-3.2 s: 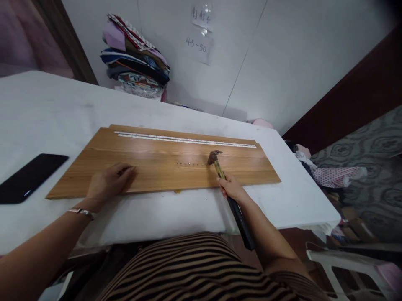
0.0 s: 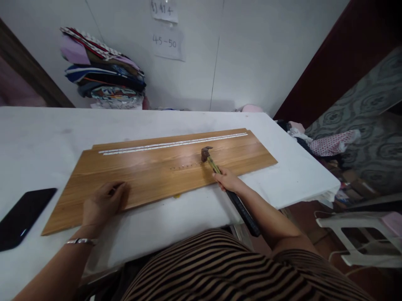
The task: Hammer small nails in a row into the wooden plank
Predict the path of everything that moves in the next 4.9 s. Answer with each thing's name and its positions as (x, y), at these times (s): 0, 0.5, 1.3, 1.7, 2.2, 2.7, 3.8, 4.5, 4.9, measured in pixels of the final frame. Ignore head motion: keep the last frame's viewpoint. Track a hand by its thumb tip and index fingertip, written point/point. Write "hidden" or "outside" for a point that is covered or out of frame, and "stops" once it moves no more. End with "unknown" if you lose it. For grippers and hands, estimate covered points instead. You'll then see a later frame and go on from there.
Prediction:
claw hammer with yellow and black handle: (228, 189) (228, 189) (229, 188) (230, 189) (229, 189) (233, 177) (236, 175) stops
left hand: (125, 185)/(124, 185) (122, 184)/(121, 185) (121, 184)/(119, 187) (121, 184)/(119, 186) (121, 184)/(120, 186) (161, 166)/(161, 167) (206, 159)/(207, 162) (207, 162)/(207, 159) (204, 177)/(203, 177)
right hand: (210, 175)/(214, 174) (211, 175)/(215, 175) (212, 175)/(214, 174) (212, 176)/(214, 175) (212, 176)/(215, 175) (220, 164)/(220, 162) (227, 158)/(227, 156) (226, 158)/(226, 157) (224, 162)/(222, 160)

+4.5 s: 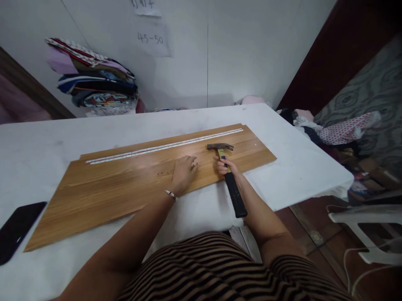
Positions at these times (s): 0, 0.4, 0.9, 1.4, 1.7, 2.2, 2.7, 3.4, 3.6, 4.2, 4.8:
claw hammer with yellow and black handle: (229, 176) (228, 178) (225, 191) (222, 195) stops
left hand: (197, 165)/(198, 161) (193, 181)/(193, 181) stops
right hand: (218, 159)/(217, 158) (214, 163)/(212, 161) (208, 177)/(214, 177) (205, 179)/(210, 177) (201, 180)/(206, 177) (201, 180)/(203, 177) (201, 180)/(204, 178) (201, 179)/(205, 177) stops

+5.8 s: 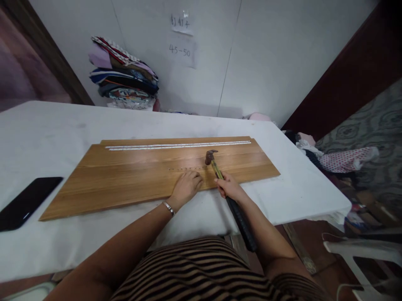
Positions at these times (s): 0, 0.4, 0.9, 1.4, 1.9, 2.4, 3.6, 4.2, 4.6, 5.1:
left hand: (202, 182)/(202, 183) (202, 182)/(203, 183) (202, 182)/(203, 182) (202, 182)/(202, 183) (202, 182)/(202, 182) (202, 182)/(202, 182) (206, 165)/(206, 167) stops
right hand: (213, 180)/(216, 179) (212, 180)/(215, 180) (212, 180)/(215, 179) (211, 180)/(214, 179) (211, 180)/(216, 180) (211, 180)/(216, 180) (217, 178)/(222, 177) (219, 180)/(224, 180) stops

